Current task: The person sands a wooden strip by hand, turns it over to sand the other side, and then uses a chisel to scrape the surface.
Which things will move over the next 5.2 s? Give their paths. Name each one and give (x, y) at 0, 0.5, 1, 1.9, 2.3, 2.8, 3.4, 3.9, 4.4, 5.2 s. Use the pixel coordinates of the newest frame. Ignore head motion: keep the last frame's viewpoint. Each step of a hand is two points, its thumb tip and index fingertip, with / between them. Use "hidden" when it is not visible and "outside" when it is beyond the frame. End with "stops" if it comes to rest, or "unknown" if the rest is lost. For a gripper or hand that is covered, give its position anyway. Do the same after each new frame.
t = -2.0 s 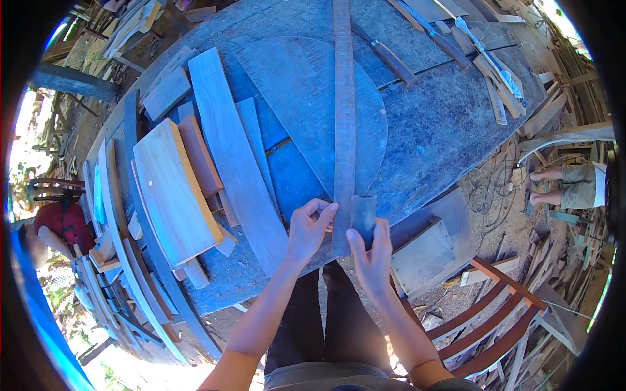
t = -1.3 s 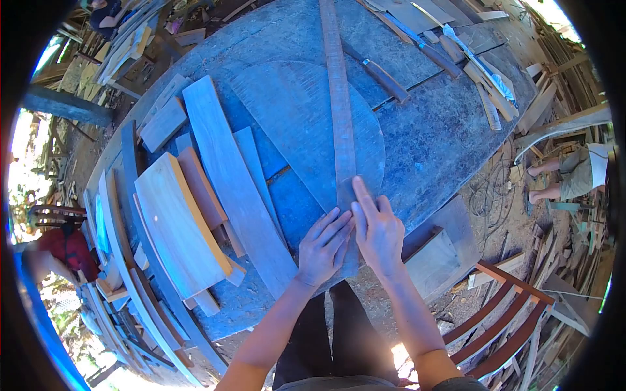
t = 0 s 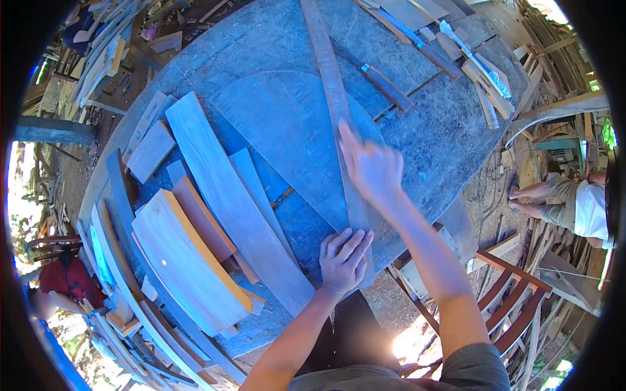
long dark wooden strip: (336, 108) (339, 120) (340, 120) (340, 129) (346, 149) (346, 149) (348, 154) (351, 156) (347, 145) (343, 133)
left hand: (359, 254)/(372, 236) (358, 257)/(371, 238) (360, 253)/(370, 234) (367, 287)/(373, 283) (368, 287)/(376, 282) (366, 282)/(371, 276) (357, 285)/(369, 277) (353, 278)/(371, 273) (367, 279)/(376, 274) (371, 275)/(377, 268)
right hand: (344, 145)/(343, 122) (351, 165)/(350, 142) (355, 174)/(355, 153) (342, 152)/(345, 128) (368, 260)/(369, 237) (358, 232)/(359, 209) (374, 289)/(373, 273) (379, 305)/(379, 289) (372, 244)/(371, 222) (352, 171)/(357, 151)

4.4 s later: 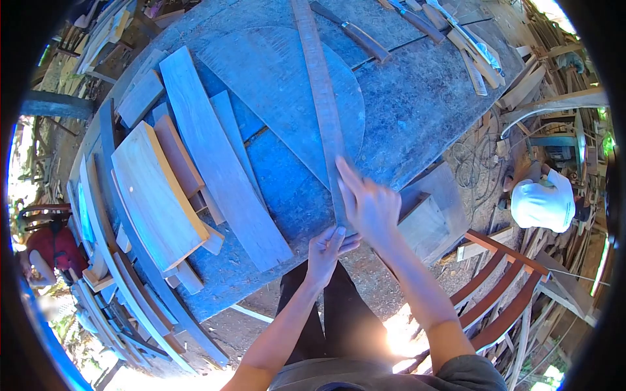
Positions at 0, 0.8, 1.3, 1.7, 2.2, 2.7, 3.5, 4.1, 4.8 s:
long dark wooden strip: (322, 86) (318, 74) (315, 63) (322, 97) (327, 100) (322, 90) (322, 91) (320, 77) (321, 68)
left hand: (340, 228)/(351, 226) (344, 224)/(352, 219) (348, 221)/(355, 219) (347, 223)/(354, 222) (347, 224)/(352, 224) (337, 216)/(347, 220) (334, 215)/(344, 217) (339, 220)/(349, 225) (353, 221)/(356, 223)
right hand: (343, 183)/(342, 157) (323, 106)/(328, 87) (318, 85)/(321, 68) (303, 51)/(311, 47) (309, 52)/(312, 43) (339, 151)/(341, 126) (351, 231)/(355, 204) (331, 137)/(334, 112) (330, 137)/(335, 118)

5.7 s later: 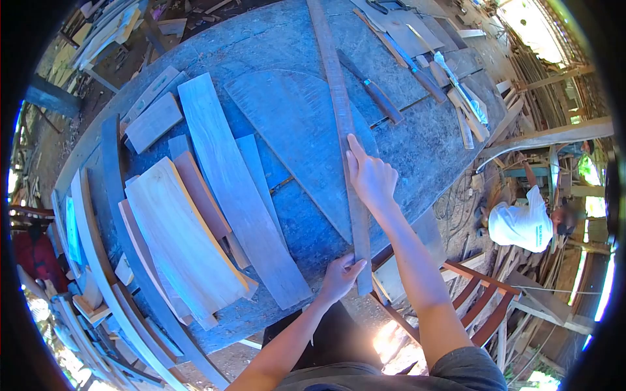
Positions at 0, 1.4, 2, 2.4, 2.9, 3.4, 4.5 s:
long dark wooden strip: (342, 115) (331, 111) (366, 108) (391, 133) (376, 165) (373, 195) (368, 184)
left hand: (365, 262)/(365, 260) (360, 263)/(359, 260) (403, 287)/(398, 290) (347, 286)/(350, 282) (329, 296)/(334, 293) (372, 235)/(363, 228) (394, 205)/(383, 213)
right hand: (351, 156)/(351, 142) (360, 59)/(361, 54) (395, 226)/(392, 224) (418, 278)/(423, 262) (393, 320)/(412, 304) (393, 350)/(406, 346) (397, 342)/(410, 332)

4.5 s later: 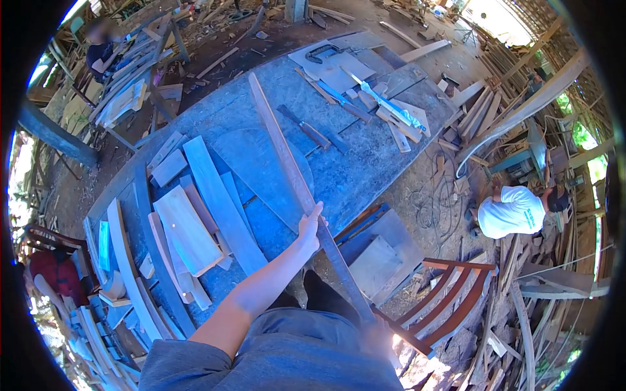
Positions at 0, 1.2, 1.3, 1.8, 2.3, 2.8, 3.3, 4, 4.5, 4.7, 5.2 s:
long dark wooden strip: (302, 191) (187, 260) (162, 297) (253, 268) (241, 267) (264, 240) (171, 187) (142, 239) (147, 246) stops
left hand: (319, 201)/(318, 210) (170, 252)/(238, 240) (123, 288)/(165, 261) (155, 309)/(153, 291) (221, 254)/(222, 244) (221, 292)/(201, 272) (188, 325)/(179, 330) (171, 320)/(156, 316) (205, 310)/(179, 300) (200, 311)/(173, 302) (191, 316)/(167, 304)
right hand: (362, 324)/(374, 314) (338, 314)/(337, 306) (334, 308)/(333, 300) (370, 217)/(394, 198) (253, 229)/(243, 235) (272, 162)/(267, 172) (257, 214)/(252, 224) (158, 218)/(197, 133) (266, 292)/(261, 270) (269, 295)/(263, 274) (273, 294)/(265, 274)

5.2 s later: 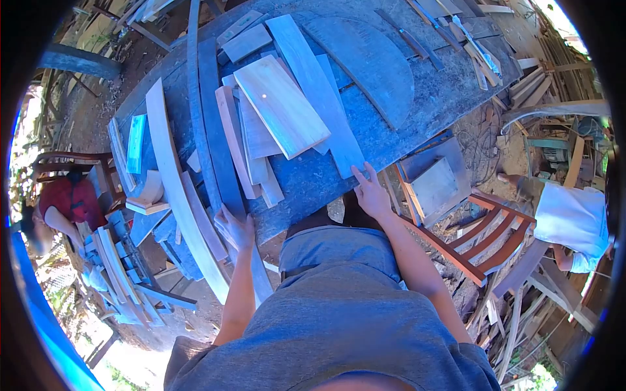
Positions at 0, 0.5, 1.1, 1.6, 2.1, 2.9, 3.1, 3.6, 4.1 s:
long dark wooden strip: (200, 137) (202, 142) (193, 33) stops
wide curved pale plank: (174, 186) (174, 186) (168, 192) (206, 173) (202, 148) stops
tapered pale wooden strip: hidden hidden (163, 149) (163, 149) (171, 166) (144, 99) (195, 69) (318, 146) (397, 115)
left hand: (248, 217)/(220, 203) (244, 215)/(215, 201) (188, 213)/(166, 211) (216, 188)/(199, 182) (180, 154)/(167, 153) (164, 88)/(156, 82) (228, 63)/(217, 39) (391, 190)/(399, 187) (409, 169)/(433, 154)
right hand: (359, 191)/(355, 168) (358, 186)/(353, 165) (360, 187)/(354, 167) (361, 192)/(355, 169) (361, 187)/(354, 167) (362, 190)/(355, 167) (365, 161)/(366, 133) (418, 215)/(420, 188) (417, 227)/(436, 207)

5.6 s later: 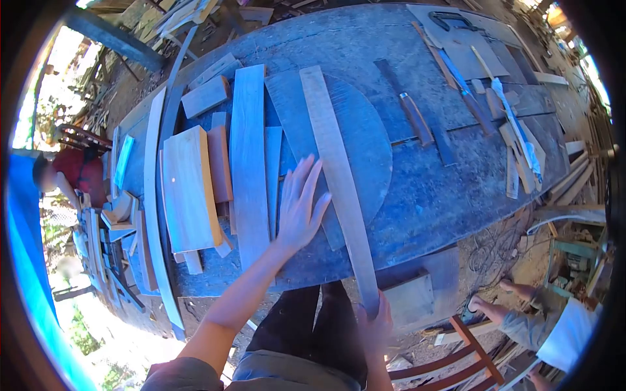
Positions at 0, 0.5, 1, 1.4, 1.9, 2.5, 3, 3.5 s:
tapered pale wooden strip: (338, 181) (339, 178) (351, 200) (458, 213) (348, 158) (359, 148) (365, 145) (347, 152)
left hand: (328, 193)/(319, 162) (346, 163)/(336, 129) (328, 196)/(329, 171) (404, 263)/(390, 253) (340, 191)/(339, 208) (366, 204)/(346, 207) (373, 203)/(354, 167) (346, 197)/(335, 170)
right hand: (361, 307)/(379, 290) (358, 305)/(374, 292) (488, 316)/(500, 308) (417, 278)/(436, 255) (350, 268)/(341, 272) (339, 279)/(349, 251) (367, 269)/(347, 273) (342, 274)/(369, 247)

